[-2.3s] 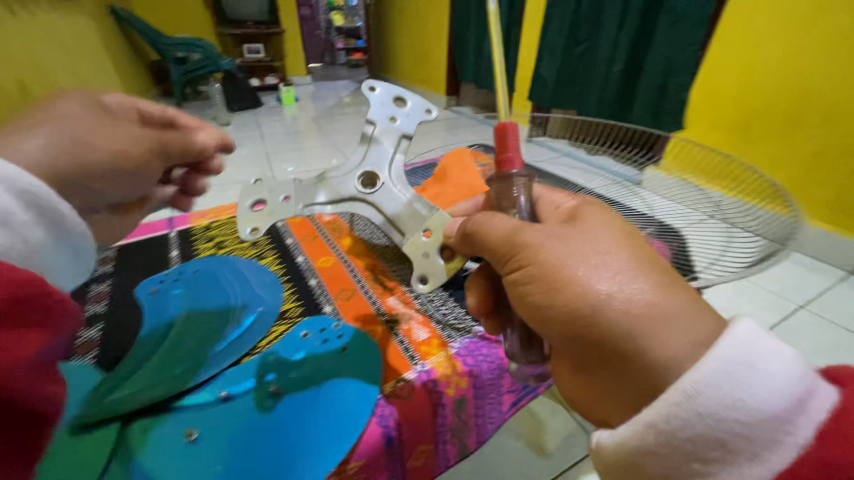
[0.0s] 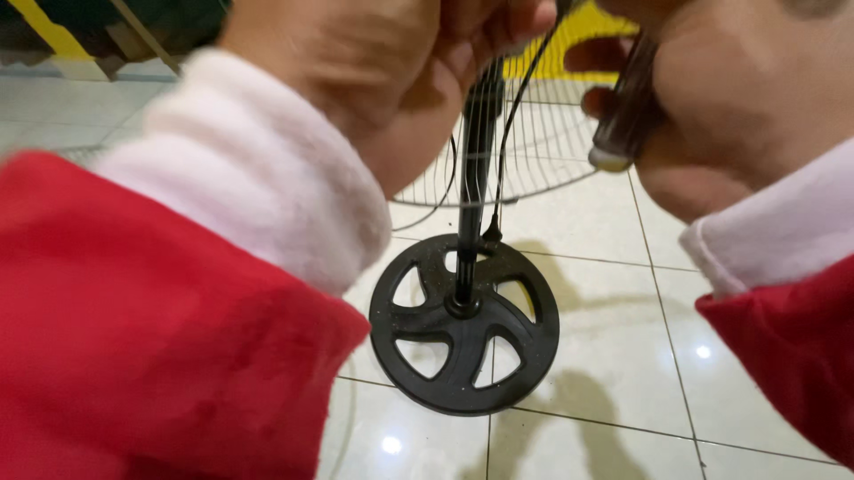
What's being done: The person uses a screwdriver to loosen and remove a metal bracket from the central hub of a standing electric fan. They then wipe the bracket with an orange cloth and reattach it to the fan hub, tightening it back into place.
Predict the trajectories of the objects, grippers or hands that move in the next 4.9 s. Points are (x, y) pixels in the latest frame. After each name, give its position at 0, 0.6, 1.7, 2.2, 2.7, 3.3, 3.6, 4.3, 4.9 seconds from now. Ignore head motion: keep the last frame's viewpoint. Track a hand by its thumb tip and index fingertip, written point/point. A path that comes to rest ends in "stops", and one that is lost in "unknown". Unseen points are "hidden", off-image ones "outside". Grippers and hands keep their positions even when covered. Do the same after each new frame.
three-armed metal bracket: hidden outside (491, 40) (493, 33) (493, 19) (491, 22) (488, 24) (493, 19) (498, 38)
screwdriver with clear and red handle: (627, 100) outside (568, 38) (566, 42) (576, 28) (577, 30) (573, 27) (577, 39) (583, 48)
left hand: outside outside (450, 35)/(448, 43) (447, 23)/(442, 33) (445, 4)/(439, 14) (441, 13)/(430, 16) (435, 19)/(425, 19) outside (451, 11)/(450, 15)
right hand: (607, 13)/outside outside (522, 59)/(526, 61) (515, 59)/(522, 65) (527, 36)/(521, 52) (523, 31)/(516, 49) (522, 30)/(515, 47) (525, 44)/(514, 60) (527, 64)/(522, 76)

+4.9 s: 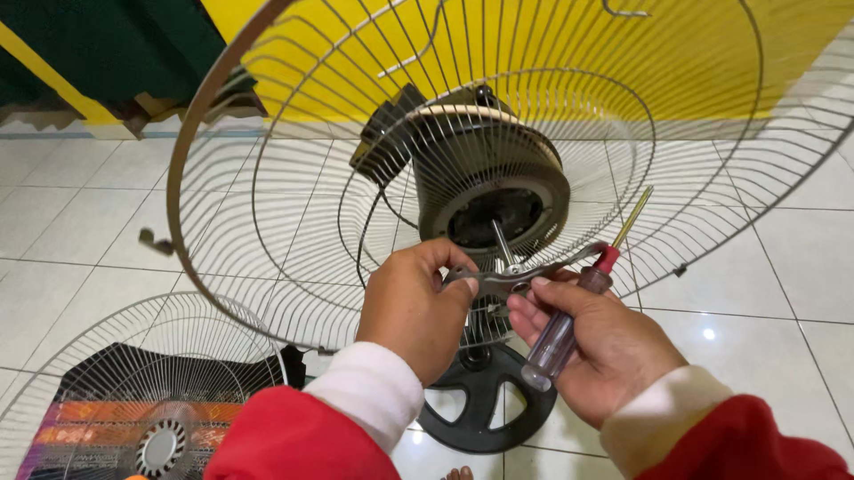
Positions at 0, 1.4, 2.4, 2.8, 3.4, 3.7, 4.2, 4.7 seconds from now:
three-armed metal bracket: (516, 279) (792, 391) outside outside outside outside outside (825, 401)
screwdriver with clear and red handle: (599, 272) outside outside outside outside outside outside (848, 411)
left hand: (471, 284)/(470, 284) outside/(837, 453) outside outside outside outside outside outside/(841, 438)
right hand: (545, 284)/(541, 289) outside/(844, 388) outside outside outside outside outside outside

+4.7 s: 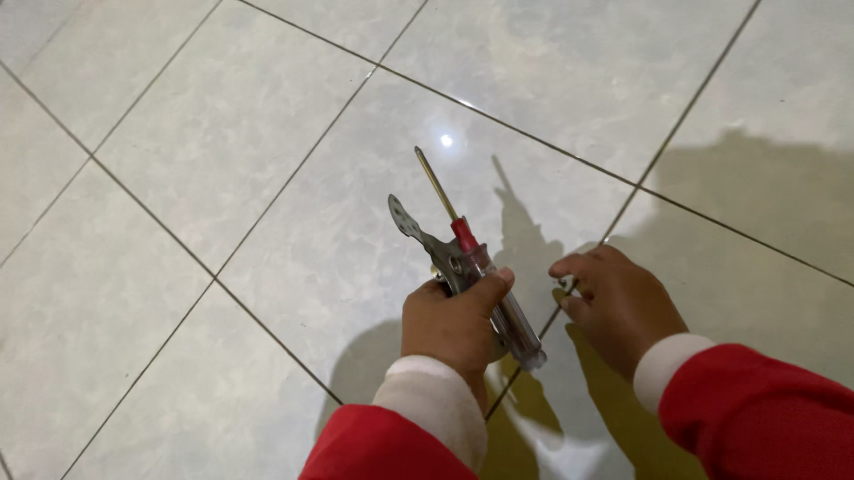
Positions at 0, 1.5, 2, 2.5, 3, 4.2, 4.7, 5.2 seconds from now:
three-armed metal bracket: (450, 263) (390, 307) hidden hidden hidden hidden hidden hidden
screwdriver with clear and red handle: (471, 249) (411, 286) hidden hidden hidden hidden hidden hidden
left hand: (501, 266)/(493, 280) (446, 306)/(446, 308) unknown
right hand: (556, 297)/(555, 279) (525, 237)/(521, 229) unknown

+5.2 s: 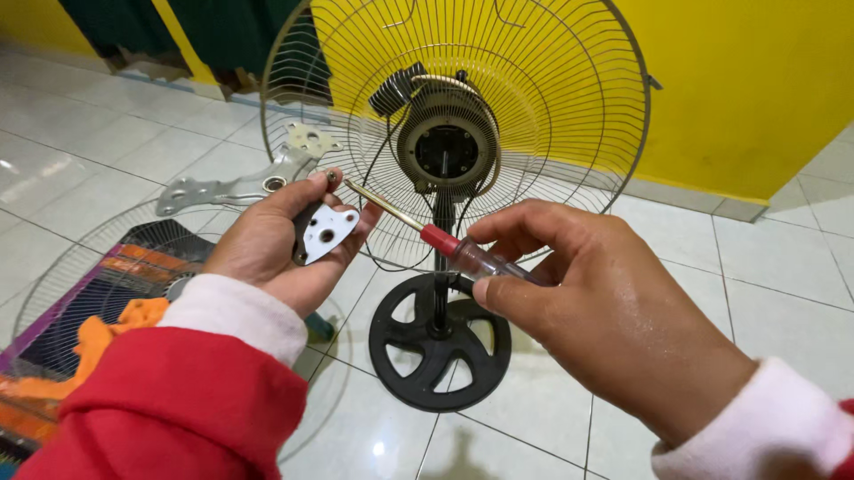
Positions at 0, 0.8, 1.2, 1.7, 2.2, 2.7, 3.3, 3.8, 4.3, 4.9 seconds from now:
three-armed metal bracket: (274, 184) (311, 136) (316, 130) (337, 127) (365, 146) (366, 159) (345, 194) (242, 223) (167, 249) (168, 287)
screwdriver with clear and red handle: (456, 251) (425, 201) (421, 209) (413, 208) (421, 225) (427, 221) (411, 232) (310, 234) (240, 223) (198, 212)
small metal screw: (331, 175) (357, 145) (360, 147) (378, 142) (402, 160) (404, 145) (383, 154) (263, 164) (188, 163) (142, 167)
left hand: (319, 175)/(334, 179) (345, 144)/(353, 151) (348, 142)/(359, 149) (371, 136)/(380, 144) (396, 152)/(405, 158) (392, 165)/(404, 175) (362, 199)/(369, 212) (266, 224)/(275, 236) (178, 251)/(182, 255) (169, 292)/(172, 296)
right hand: (477, 291)/(470, 244) (436, 231)/(441, 204) (432, 239)/(436, 220) (422, 224)/(415, 228) (426, 241)/(425, 241) (432, 238)/(432, 235) (415, 248)/(419, 243) (318, 250)/(324, 242) (251, 234)/(253, 232) (205, 216)/(212, 219)

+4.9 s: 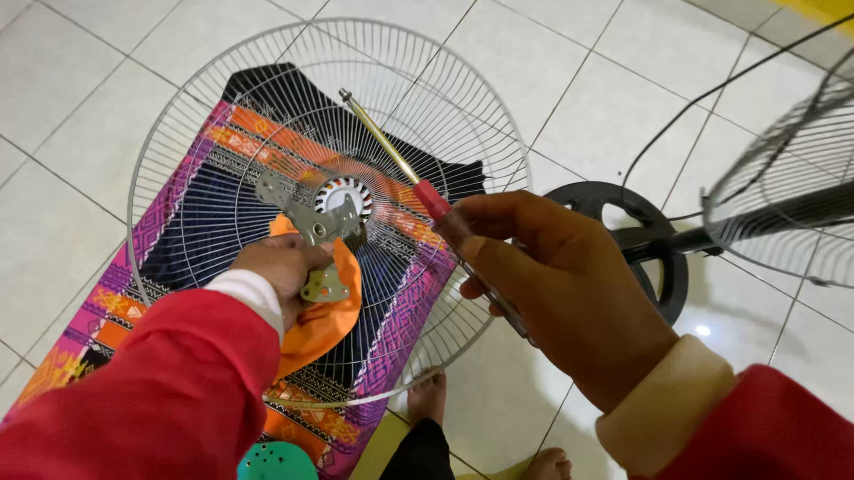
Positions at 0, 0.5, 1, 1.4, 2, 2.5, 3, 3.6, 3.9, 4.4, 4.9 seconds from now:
three-armed metal bracket: (319, 231) (289, 255) (361, 241) hidden hidden hidden hidden hidden hidden hidden hidden
screwdriver with clear and red handle: (443, 213) (422, 212) (497, 219) (680, 308) outside outside outside outside outside outside outside
small metal screw: (344, 95) (316, 95) (409, 54) (660, 96) outside outside outside outside outside outside outside
rear wire fan guard with clips: (801, 187) (801, 187) (801, 187) (801, 187) outside outside outside outside outside outside outside
left hand: (327, 247)/(324, 243) (286, 270)/(259, 262) (346, 173)/(352, 174) (600, 147)/(587, 89) (812, 6)/(756, 20) outside outside outside outside outside outside
right hand: (470, 242)/(457, 222) (450, 235)/(436, 217) (525, 265)/(509, 230) (719, 378)/(693, 326) outside outside outside outside outside outside outside

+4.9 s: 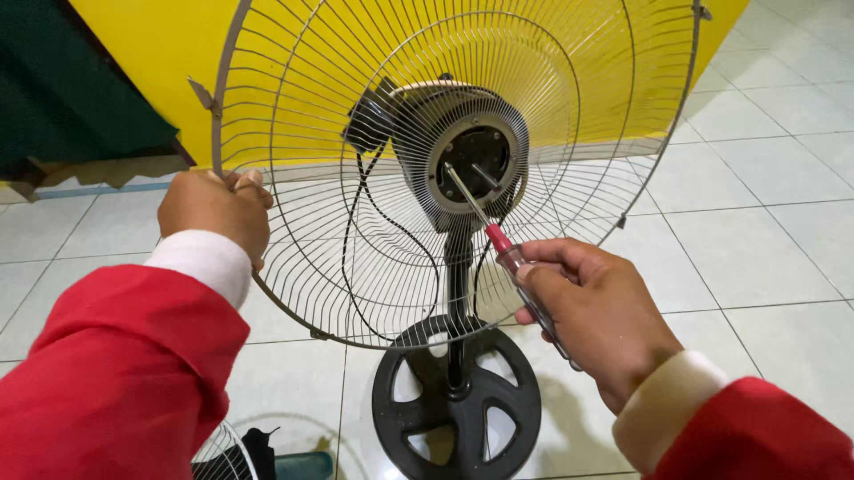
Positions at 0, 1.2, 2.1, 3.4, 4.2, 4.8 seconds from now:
screwdriver with clear and red handle: (506, 252) (487, 251) (487, 244) (473, 232) (477, 228) (475, 222)
small metal screw: (447, 167) (433, 180) (432, 177) (431, 175) (435, 171) (429, 169)
left hand: (255, 173)/(257, 203) (241, 161)/(253, 187) (244, 164)/(255, 192) (256, 165)/(250, 193) (261, 209)/(265, 194) (256, 210)/(262, 196)
right hand: (525, 265)/(514, 266) (502, 263)/(493, 261) (498, 251)/(493, 258) (495, 238)/(481, 260) (504, 235)/(487, 249) (489, 220)/(490, 246)

